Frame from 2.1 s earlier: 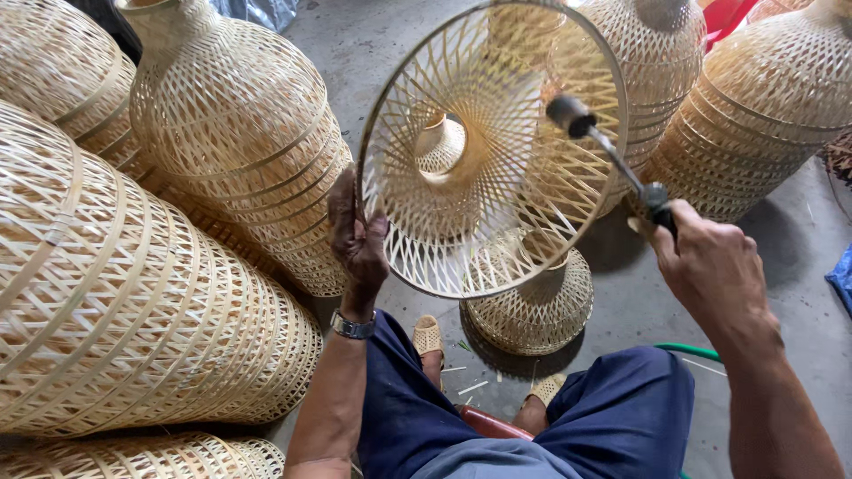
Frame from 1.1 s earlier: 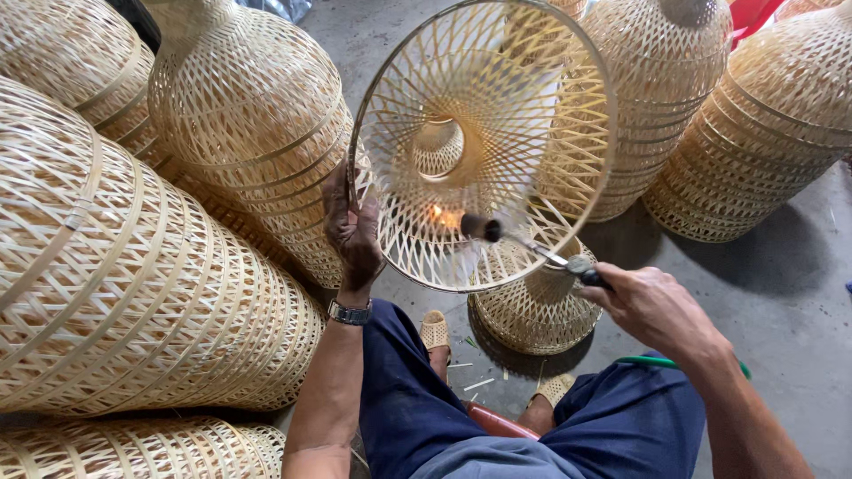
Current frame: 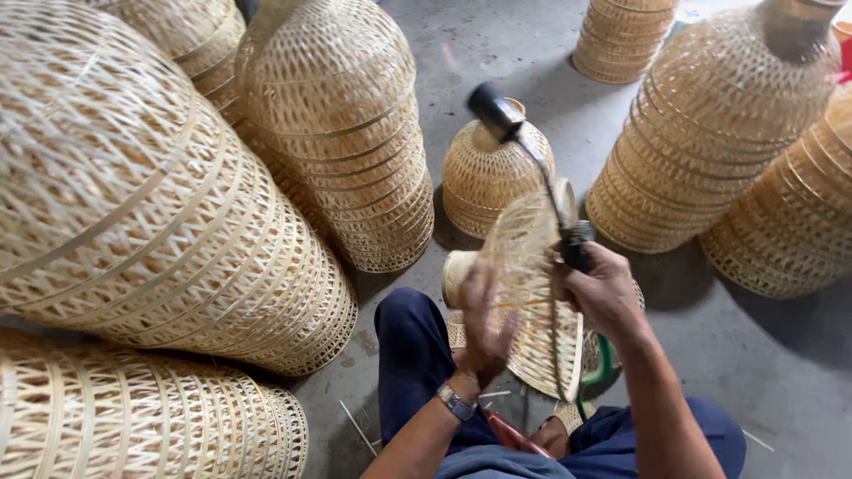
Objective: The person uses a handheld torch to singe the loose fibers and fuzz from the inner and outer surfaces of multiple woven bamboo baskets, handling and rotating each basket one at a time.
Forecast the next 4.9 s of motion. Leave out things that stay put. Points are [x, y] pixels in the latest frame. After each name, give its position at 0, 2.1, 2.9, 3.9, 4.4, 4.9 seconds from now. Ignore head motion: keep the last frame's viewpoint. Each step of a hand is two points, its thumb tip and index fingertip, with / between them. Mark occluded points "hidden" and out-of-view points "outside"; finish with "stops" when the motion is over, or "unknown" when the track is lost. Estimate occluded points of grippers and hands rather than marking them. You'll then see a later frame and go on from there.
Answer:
handheld gas torch: [545, 180] [629, 239] [647, 236] [685, 264] [672, 275] [632, 275]
woven bamboo basket: [522, 286] hidden [335, 45] [286, 63] stops
right hand: [547, 266]/[546, 261] [628, 298]/[636, 291] [645, 297]/[651, 298] [729, 318]/[744, 334] [692, 307]/[716, 319] [652, 296]/[675, 304]

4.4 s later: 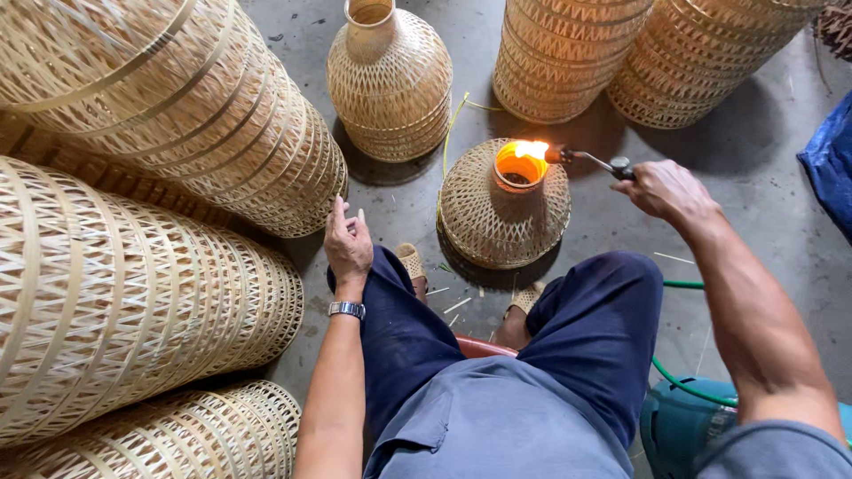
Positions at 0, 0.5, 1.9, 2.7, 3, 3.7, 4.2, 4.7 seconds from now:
handheld gas torch: [592, 160] [555, 172] [576, 172] [514, 144] [547, 182] [602, 163] [617, 148] [634, 148]
woven bamboo basket: [506, 201] [506, 201] [506, 201] [506, 201] [506, 201] [512, 206] [500, 218] [507, 210]
left hand: [362, 214]/[338, 195] [360, 212]/[337, 191] [363, 209]/[341, 188] [379, 207]/[360, 184] [388, 207]/[371, 183] [520, 213]/[519, 191] [500, 218]/[506, 211] [500, 197]/[501, 196]
right hand: [615, 187]/[639, 191] [577, 188]/[599, 188] [593, 182]/[621, 184] [537, 150]/[554, 152] [578, 191]/[591, 193] [616, 206]/[628, 200] [625, 201]/[639, 194] [641, 207]/[655, 195]

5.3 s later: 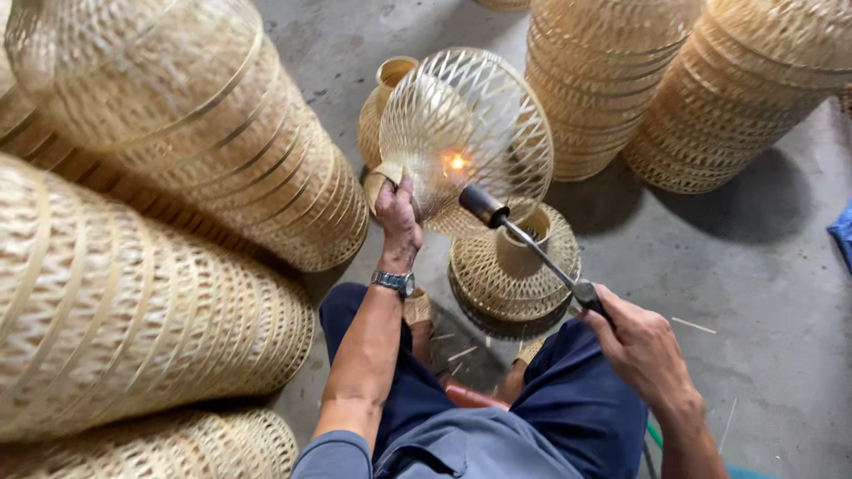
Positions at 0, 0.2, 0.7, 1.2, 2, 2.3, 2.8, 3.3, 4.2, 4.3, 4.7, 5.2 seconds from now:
handheld gas torch: [537, 251] [507, 273] [558, 253] [573, 247] [538, 270] [507, 283] [576, 252] [535, 275] [578, 251] [564, 274] [565, 265] [568, 246]
woven bamboo basket: [459, 144] [445, 145] [410, 149] [420, 150] [426, 162] [428, 159] [419, 156] [427, 158] [421, 162] [428, 160] [417, 157] [422, 163]
left hand: [403, 173]/[408, 166] [372, 183]/[382, 173] [349, 188]/[358, 180] [343, 190]/[356, 181] [350, 194]/[366, 181] [361, 193]/[371, 178] [351, 194]/[357, 193] [345, 195]/[364, 185] [346, 194]/[364, 179] [346, 193]/[364, 178] [354, 188]/[367, 175] [357, 193]/[369, 178]
right hand: [593, 310]/[596, 280] [561, 328]/[562, 299] [593, 321]/[597, 307] [595, 320]/[598, 310] [584, 325]/[579, 306] [560, 334]/[559, 315] [596, 319]/[598, 300] [585, 330]/[578, 316] [604, 312]/[604, 300] [600, 321]/[600, 315] [607, 322]/[598, 324] [591, 315]/[586, 301]

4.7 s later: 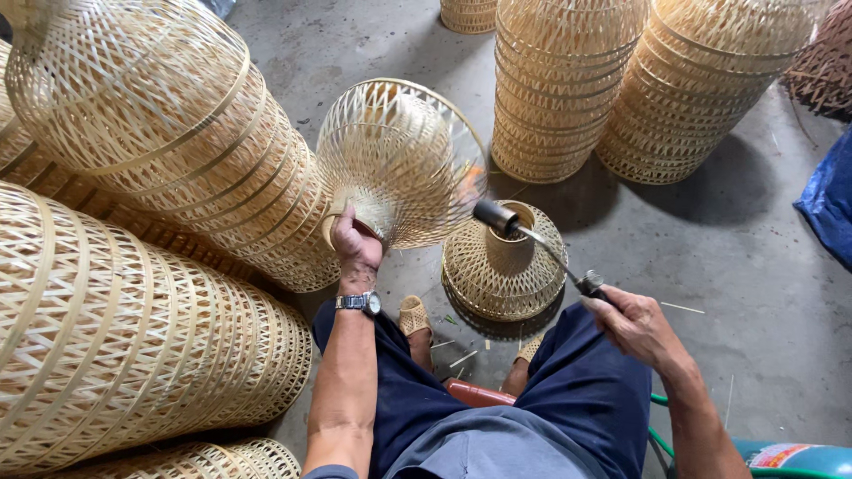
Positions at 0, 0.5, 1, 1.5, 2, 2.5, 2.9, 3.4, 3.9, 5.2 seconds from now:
handheld gas torch: [547, 249] [547, 230] [511, 252] [539, 227] [545, 230] [510, 251] [544, 249] [545, 230] [527, 217] [546, 196]
left hand: [344, 201]/[354, 188] [347, 205]/[357, 191] [348, 206]/[358, 193] [365, 209]/[361, 191] [359, 206]/[362, 193] [344, 201]/[354, 187] [338, 204]/[346, 189] [348, 200]/[354, 190] [354, 205]/[359, 188] [402, 231]/[404, 229]
right hand: [592, 297]/[585, 301] [576, 291]/[571, 279] [566, 295]/[558, 286] [570, 290]/[568, 283] [575, 288]/[571, 273] [565, 297]/[560, 280] [582, 293]/[580, 291] [591, 276]/[590, 288] [565, 279]/[563, 273] [596, 257]/[588, 245]

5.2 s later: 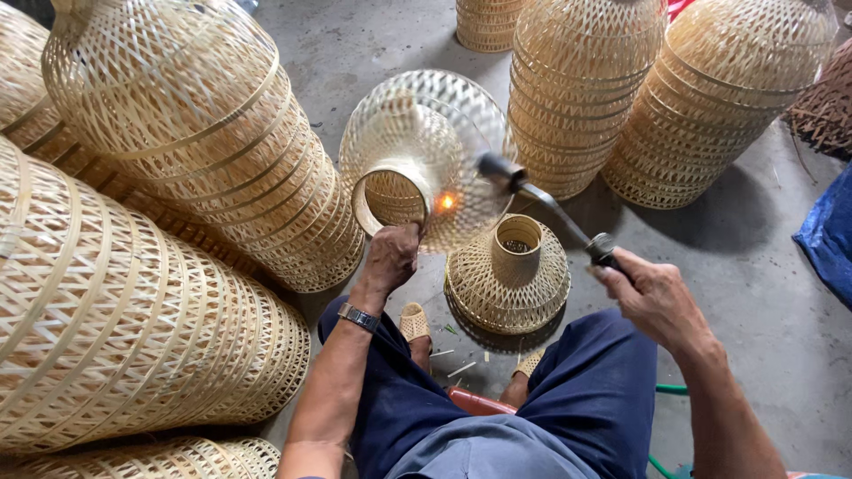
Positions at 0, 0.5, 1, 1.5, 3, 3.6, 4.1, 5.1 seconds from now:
handheld gas torch: [556, 210] [546, 209] [532, 206] [531, 213] [636, 173] [624, 129] [611, 137] [553, 166]
woven bamboo basket: [423, 162] [427, 183] [410, 210] [403, 188] [422, 218] [470, 253] [528, 275] [479, 216]
left hand: [411, 236]/[413, 234] [423, 248]/[425, 247] [430, 243]/[425, 239] [431, 237]/[427, 234] [355, 252]/[365, 242] [423, 278]/[446, 267] [405, 282]/[435, 272] [387, 246]/[366, 217]
right hand: [602, 273]/[595, 261] [607, 252]/[602, 248] [591, 248]/[591, 234] [584, 252]/[601, 242] [672, 241]/[682, 265] [631, 200]/[627, 219] [625, 218]/[642, 224] [586, 232]/[600, 231]

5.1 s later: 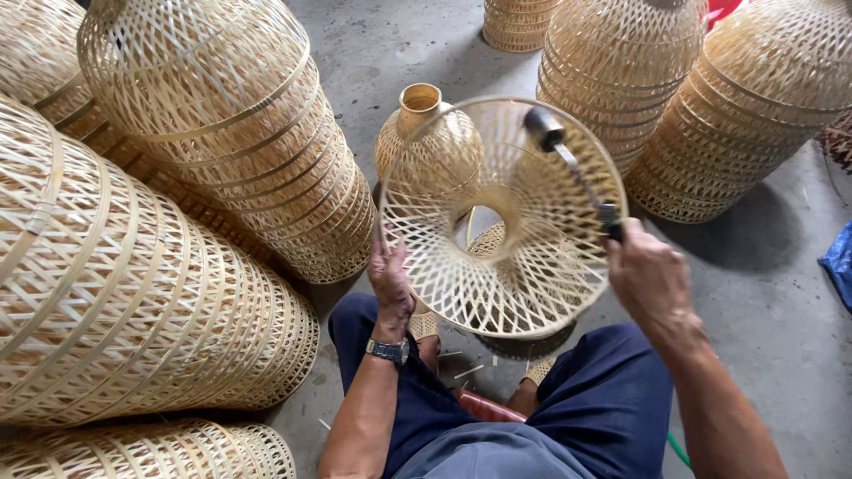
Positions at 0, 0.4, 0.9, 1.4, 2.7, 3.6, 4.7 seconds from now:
handheld gas torch: [578, 173] [613, 230] [573, 173] [605, 211] [513, 190] [523, 208] [522, 247]
woven bamboo basket: [498, 218] [455, 167] [477, 153] [466, 138] [499, 129] [500, 106] [465, 105]
left hand: [403, 242]/[383, 212] [368, 214]/[349, 188] [377, 210]/[356, 181] [368, 196]/[344, 167] [383, 180]/[364, 147] [374, 158]/[354, 127] [360, 172]/[334, 146]
right hand: [607, 242]/[621, 241] [644, 289]/[661, 289] [597, 239]/[602, 233] [634, 266]/[650, 265] [559, 224]/[570, 224] [568, 264]/[567, 251] [566, 296]/[572, 284]

